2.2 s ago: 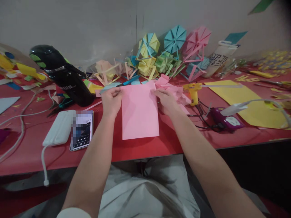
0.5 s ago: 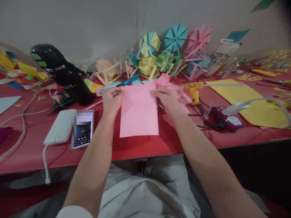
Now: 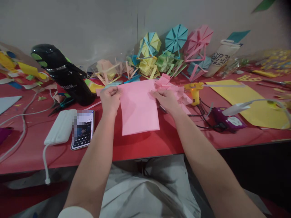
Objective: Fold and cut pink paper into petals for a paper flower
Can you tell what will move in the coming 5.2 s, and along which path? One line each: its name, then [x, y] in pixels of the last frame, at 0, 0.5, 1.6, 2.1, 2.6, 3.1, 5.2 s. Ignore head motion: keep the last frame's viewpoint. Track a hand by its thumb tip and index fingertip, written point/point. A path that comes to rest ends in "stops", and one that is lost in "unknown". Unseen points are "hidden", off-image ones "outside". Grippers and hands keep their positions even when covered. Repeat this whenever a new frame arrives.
pink paper sheet: [139, 108] [135, 102] [138, 98] [142, 120] [137, 116] [137, 113] [141, 119]
left hand: [122, 89]/[122, 89] [117, 87]/[116, 87] unknown
right hand: [148, 90]/[161, 100] [146, 97]/[153, 102] [154, 95]/[155, 99] [149, 105]/[150, 108] [154, 104]/[156, 107] [147, 99]/[146, 100] unknown

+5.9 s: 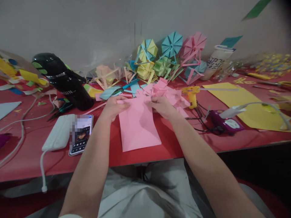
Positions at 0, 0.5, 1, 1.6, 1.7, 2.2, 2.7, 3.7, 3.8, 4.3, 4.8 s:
pink paper sheet: [139, 123] [138, 123] [138, 120] [139, 118] [140, 118] [140, 118] [140, 115] [143, 107] [143, 107] [142, 107] [144, 103]
left hand: [132, 105]/[128, 101] [132, 104]/[128, 102] [129, 98]/[127, 97] [127, 92]/[123, 95] [127, 92]/[123, 95] [125, 90]/[120, 97] [128, 90]/[126, 98] [133, 98]/[129, 102] [133, 98]/[129, 102] [130, 100]/[130, 101] [130, 99]/[131, 102]
right hand: [142, 102]/[153, 106] [142, 101]/[150, 107] [145, 99]/[156, 105] [148, 95]/[156, 102] stops

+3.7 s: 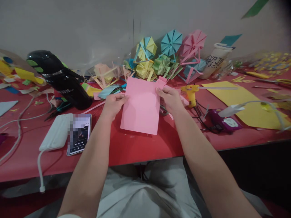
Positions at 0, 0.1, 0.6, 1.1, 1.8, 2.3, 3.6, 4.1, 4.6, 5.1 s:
pink paper sheet: [141, 106] [141, 106] [141, 106] [143, 101] [142, 99] [139, 108] [135, 113] [138, 126] [136, 124] [131, 120]
left hand: [132, 97]/[128, 100] [131, 96]/[128, 101] [129, 99]/[129, 100] [129, 98]/[129, 101] [125, 98]/[126, 101] [126, 97]/[125, 102] [124, 100]/[125, 105] [131, 108]/[134, 112] [134, 105]/[137, 108] [126, 103]/[129, 106]
right hand: [154, 87]/[162, 96] [154, 87]/[162, 96] [154, 86]/[163, 96] [158, 84]/[163, 94] [159, 84]/[163, 93] [151, 89]/[162, 98] [147, 111]/[148, 108] [145, 109]/[142, 111] [144, 109]/[142, 111] [149, 107]/[150, 109]

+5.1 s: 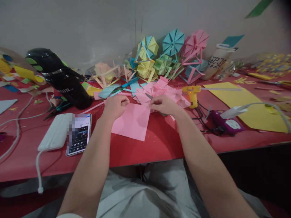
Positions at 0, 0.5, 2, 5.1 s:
pink paper sheet: [131, 121] [131, 118] [146, 110] [140, 116]
left hand: [126, 103]/[129, 106] [128, 101]/[130, 104] [120, 101]/[120, 103] [132, 110]/[133, 103]
right hand: [150, 108]/[151, 109] [142, 105]/[142, 108] [159, 93]/[157, 96] [157, 101]/[159, 102]

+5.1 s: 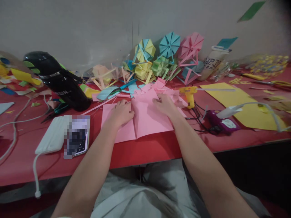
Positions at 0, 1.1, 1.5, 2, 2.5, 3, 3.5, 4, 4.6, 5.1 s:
pink paper sheet: [139, 117] [139, 119] [139, 118] [139, 119] [137, 115] [138, 114] [136, 110] [136, 111] [137, 109] [138, 109]
left hand: [130, 111]/[131, 105] [129, 108]/[131, 103] [127, 110]/[130, 105] [127, 110]/[130, 104] [124, 108]/[128, 102] [126, 108]/[127, 102] [125, 105]/[127, 103] [125, 106]/[127, 103] stops
right hand: [155, 102]/[157, 103] [154, 107]/[158, 107] [157, 105]/[161, 105] [157, 107]/[161, 107] [153, 103]/[158, 106] [154, 104]/[159, 106] [150, 103]/[155, 105] [153, 107]/[156, 108] stops

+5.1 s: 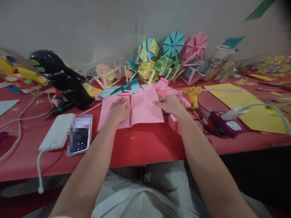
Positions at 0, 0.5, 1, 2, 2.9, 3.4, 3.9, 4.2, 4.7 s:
pink paper sheet: [140, 108] [142, 105] [145, 103] [152, 102] [143, 107] [134, 112] [136, 96] [138, 97] [138, 105]
left hand: [127, 105]/[128, 100] [126, 106]/[127, 101] [125, 104]/[127, 104] [126, 105]/[126, 100] [134, 103]/[135, 96] [132, 101]/[130, 98] [123, 88]/[127, 94] [133, 97]/[128, 93] [130, 95]/[124, 91]
right hand: [153, 103]/[160, 107] [153, 105]/[159, 107] [151, 106]/[157, 107] [159, 107]/[159, 103] [150, 103]/[147, 99] [137, 132]/[128, 103] [145, 100]/[139, 99] [144, 97]/[148, 101] unknown

